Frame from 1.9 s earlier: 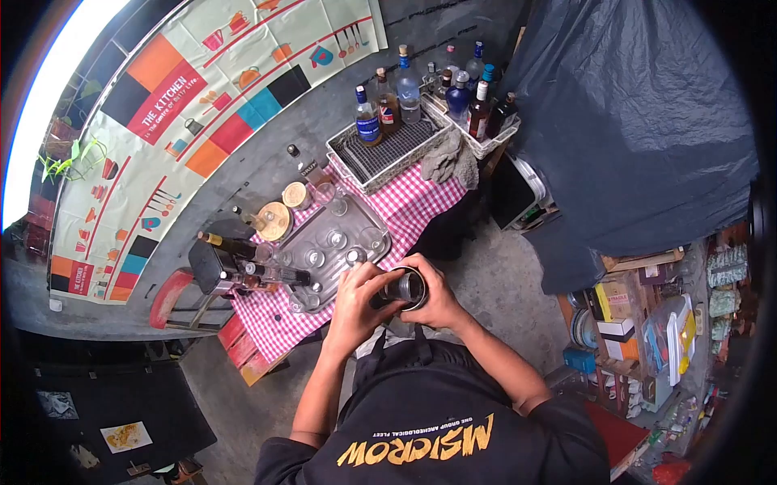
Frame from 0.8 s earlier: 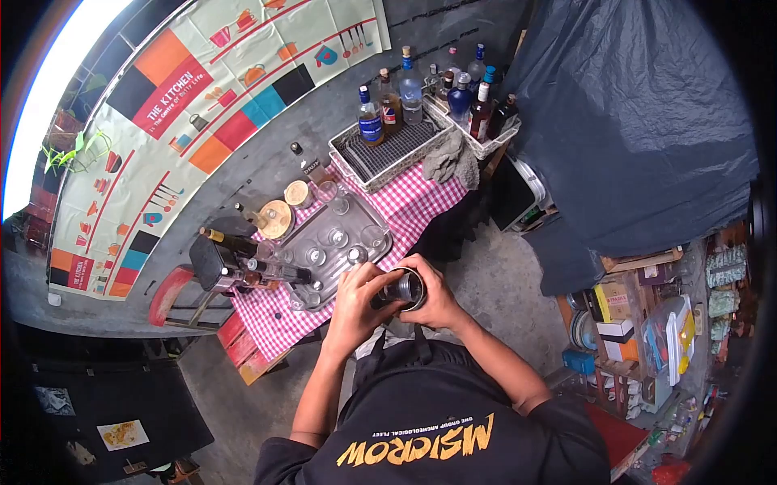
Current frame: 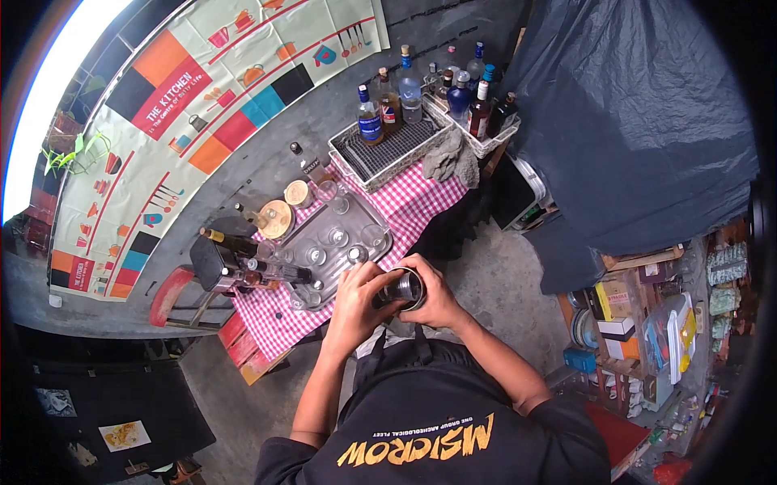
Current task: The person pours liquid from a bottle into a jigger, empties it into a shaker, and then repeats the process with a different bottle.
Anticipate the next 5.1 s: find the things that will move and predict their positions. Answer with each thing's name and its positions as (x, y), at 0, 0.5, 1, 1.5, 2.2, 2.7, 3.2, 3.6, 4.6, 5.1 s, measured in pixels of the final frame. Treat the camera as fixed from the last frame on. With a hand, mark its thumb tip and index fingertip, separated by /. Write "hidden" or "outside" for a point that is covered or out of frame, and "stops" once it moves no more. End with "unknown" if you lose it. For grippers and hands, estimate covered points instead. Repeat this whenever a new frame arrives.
small clear measuring glass (jigger): (396, 290) (396, 291) (395, 293) (395, 293) (395, 294) (393, 294) (390, 293) (379, 282) (295, 280) (270, 300)
metal cocktail shaker cup: (409, 290) (408, 291) (407, 293) (407, 293) (406, 293) (404, 294) (399, 293) (399, 283) (332, 272) (310, 280)
left hand: (400, 307)/(399, 274) (399, 307)/(399, 276) (398, 309)/(398, 276) (397, 308)/(397, 277) (397, 309)/(398, 277) (393, 308)/(395, 278) (386, 306)/(391, 280) (371, 301)/(378, 267) (301, 295)/(292, 271) (278, 311)/(266, 293)
right hand: (397, 313)/(399, 267) (397, 315)/(398, 268) (396, 316)/(397, 269) (395, 316)/(394, 269) (396, 314)/(393, 270) (392, 316)/(389, 271) (388, 315)/(384, 271) (386, 306)/(389, 264) (328, 292)/(330, 254) (312, 295)/(307, 266)

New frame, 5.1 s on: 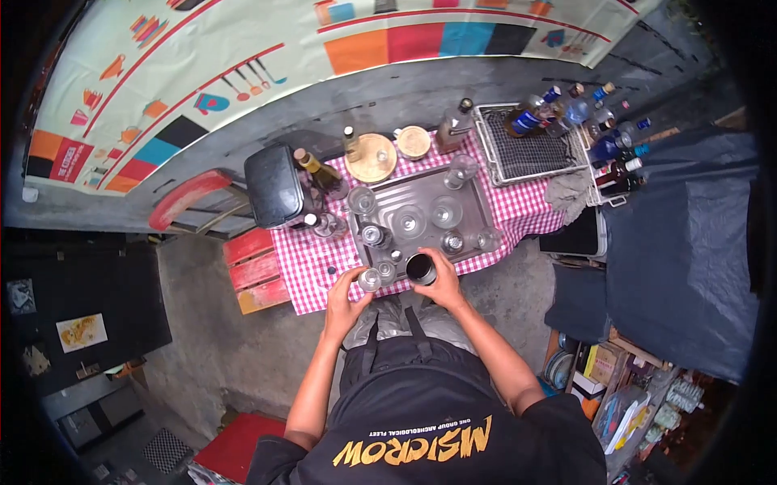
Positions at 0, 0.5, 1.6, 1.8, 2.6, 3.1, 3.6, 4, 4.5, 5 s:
small clear measuring glass (jigger): (369, 280) (350, 277) stops
green wine bottle with yellow neck: (322, 175) (322, 175) (322, 175) (322, 175) (322, 181) (332, 182) (327, 171) (374, 148) (424, 219) (401, 302)
brown cork: (300, 154) (300, 154) (300, 154) (300, 154) (316, 167) (332, 170) (338, 152) (437, 92) (520, 123) (444, 224)
left hand: (370, 293)/(363, 268) (353, 287)/(345, 267) (318, 261)/(312, 256) (299, 219)/(293, 214) (320, 186)/(315, 171) (328, 188)/(325, 171) (331, 183)/(323, 156) (371, 181)/(342, 137) (421, 266)/(387, 228) (411, 337)/(380, 309)
right hand: (412, 284)/(421, 250) (408, 276)/(413, 245) (417, 232)/(417, 218) (373, 185)/(373, 169) (313, 178)/(308, 159) (323, 182)/(317, 168) (322, 163)/(322, 151) (381, 111)/(387, 111) (490, 142)/(492, 122) (419, 222)/(435, 220)

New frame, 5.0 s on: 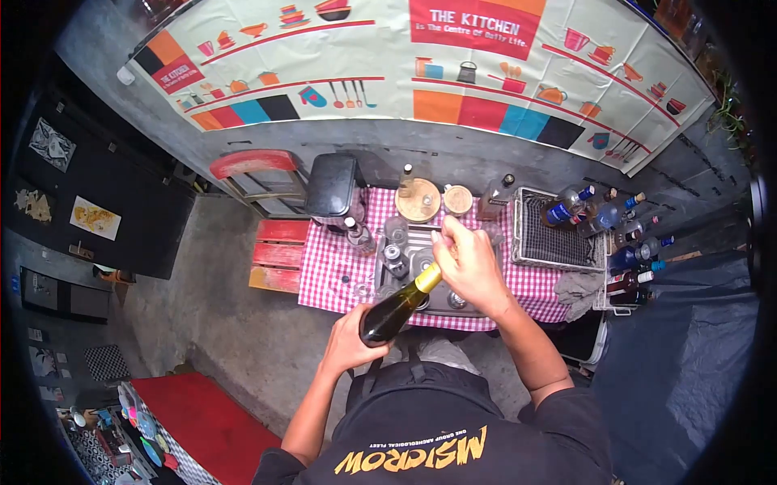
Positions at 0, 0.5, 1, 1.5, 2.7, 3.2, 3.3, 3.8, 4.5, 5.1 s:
green wine bottle with yellow neck: (393, 313) (333, 332) (318, 339) (320, 324) (312, 336) (322, 322) (311, 320) (282, 324) (281, 327) (289, 325)
brown cork: (448, 239) (377, 283) (360, 301) (363, 282) (352, 284) (355, 256) (351, 261) (338, 275) (349, 272) (348, 273)
left hand: (389, 344)/(374, 310) (327, 365)/(326, 331) (305, 371)/(319, 334) (316, 356)/(313, 321) (303, 370)/(318, 331) (306, 362)/(311, 325) (304, 358)/(304, 322) (292, 345)/(279, 322) (294, 341)/(278, 325) (300, 342)/(285, 323)
right hand: (431, 239)/(444, 244) (351, 273)/(371, 285) (327, 289)/(356, 304) (336, 265)/(358, 287) (318, 271)/(342, 291) (332, 259)/(349, 277) (339, 255)/(353, 274) (332, 257)/(335, 272) (355, 268)/(352, 266) (349, 269)/(351, 263)

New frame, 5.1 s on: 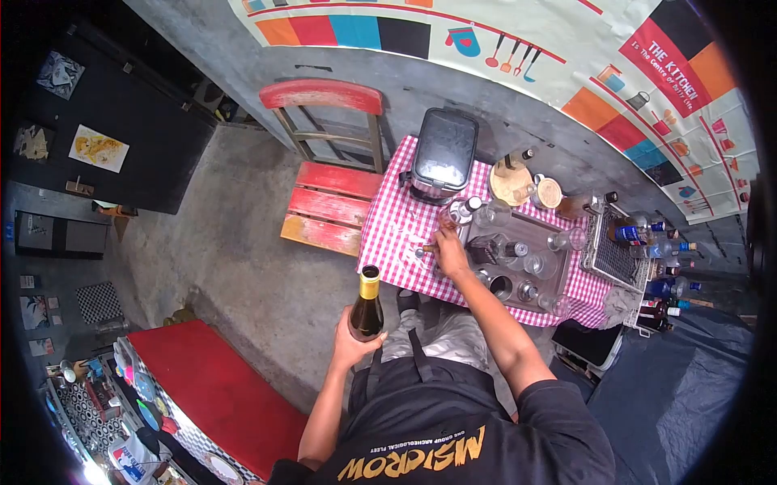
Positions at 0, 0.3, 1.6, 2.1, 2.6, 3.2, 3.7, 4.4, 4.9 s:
small clear measuring glass (jigger): hidden hidden (442, 271) (437, 271) (456, 322) (465, 351) (467, 353) stops
green wine bottle with yellow neck: (367, 310) (380, 303) (500, 302) (502, 310) (523, 356) (548, 385) (557, 387) (561, 387) (563, 388)
left hand: (386, 335)/(365, 309) (398, 331)/(376, 299) (439, 286)/(442, 258) (443, 278)/(441, 259) (459, 341)/(462, 309) (468, 374)/(476, 334) (471, 376)/(481, 339) (468, 368)/(481, 338) (473, 378)/(485, 338)
right hand: (431, 245)/(436, 239) (425, 269)/(426, 260) (490, 299)/(495, 297) (491, 312)/(501, 305) (484, 352)/(499, 334) (488, 382)/(509, 362) (488, 383)/(513, 363) stops

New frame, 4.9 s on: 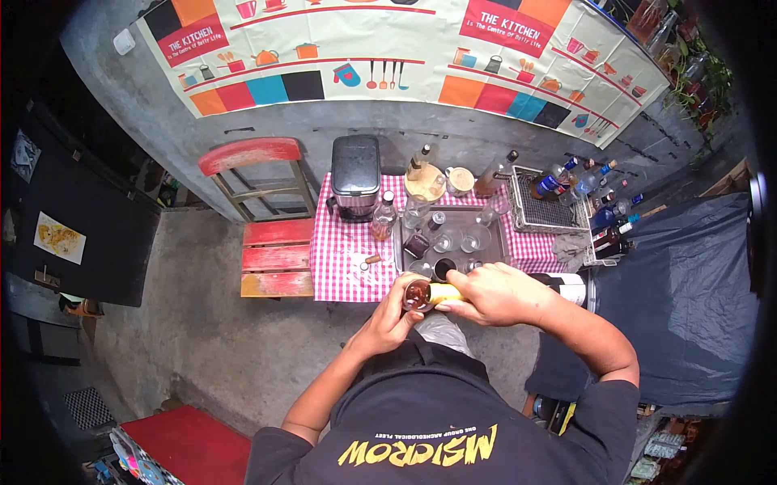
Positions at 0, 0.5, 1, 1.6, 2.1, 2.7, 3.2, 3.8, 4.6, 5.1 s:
small clear measuring glass (jigger): (416, 296) (417, 295) (413, 289) (399, 288) (361, 283) (345, 271) (352, 266) (376, 273) (429, 270) (469, 258)
green wine bottle with yellow neck: (515, 291) (515, 291) (496, 296) (467, 294) (420, 262) (388, 252) stops
left hand: (426, 313)/(423, 280) (427, 313)/(423, 279) (422, 310)/(418, 271) (410, 310)/(401, 270) (382, 299)/(359, 267) (368, 283)/(343, 254) (373, 279)/(350, 251) (395, 288)/(377, 257) (445, 287)/(432, 255) (482, 272)/(473, 242)
right hand: (443, 309)/(460, 289) (443, 309)/(460, 288) (441, 308)/(455, 288) (447, 305)/(450, 287) (406, 261)/(404, 254) (376, 245)/(379, 241) (380, 256)/(383, 244) (399, 263)/(400, 245) (439, 287)/(449, 255) (452, 282)/(457, 254)

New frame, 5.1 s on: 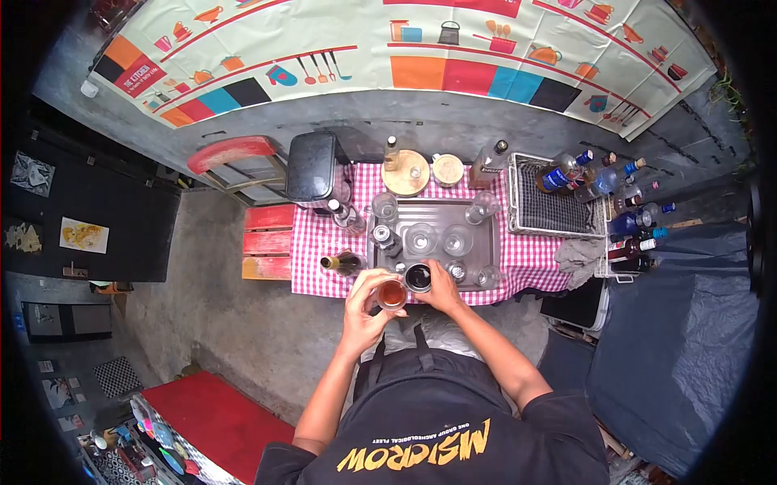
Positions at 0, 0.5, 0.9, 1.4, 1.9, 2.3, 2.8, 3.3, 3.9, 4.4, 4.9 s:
small clear measuring glass (jigger): (391, 295) (444, 283) (475, 279) (488, 277) stops
metal cocktail shaker cup: (418, 278) (460, 279) (486, 277) (492, 277) stops
left hand: (407, 311)/(397, 277) (459, 302)/(443, 266) (481, 296)/(471, 260) (488, 294)/(486, 262) (491, 296)/(491, 265) stops
right hand: (416, 292)/(424, 262) (448, 302)/(455, 259) (465, 303)/(477, 253) (475, 305)/(483, 254) stops

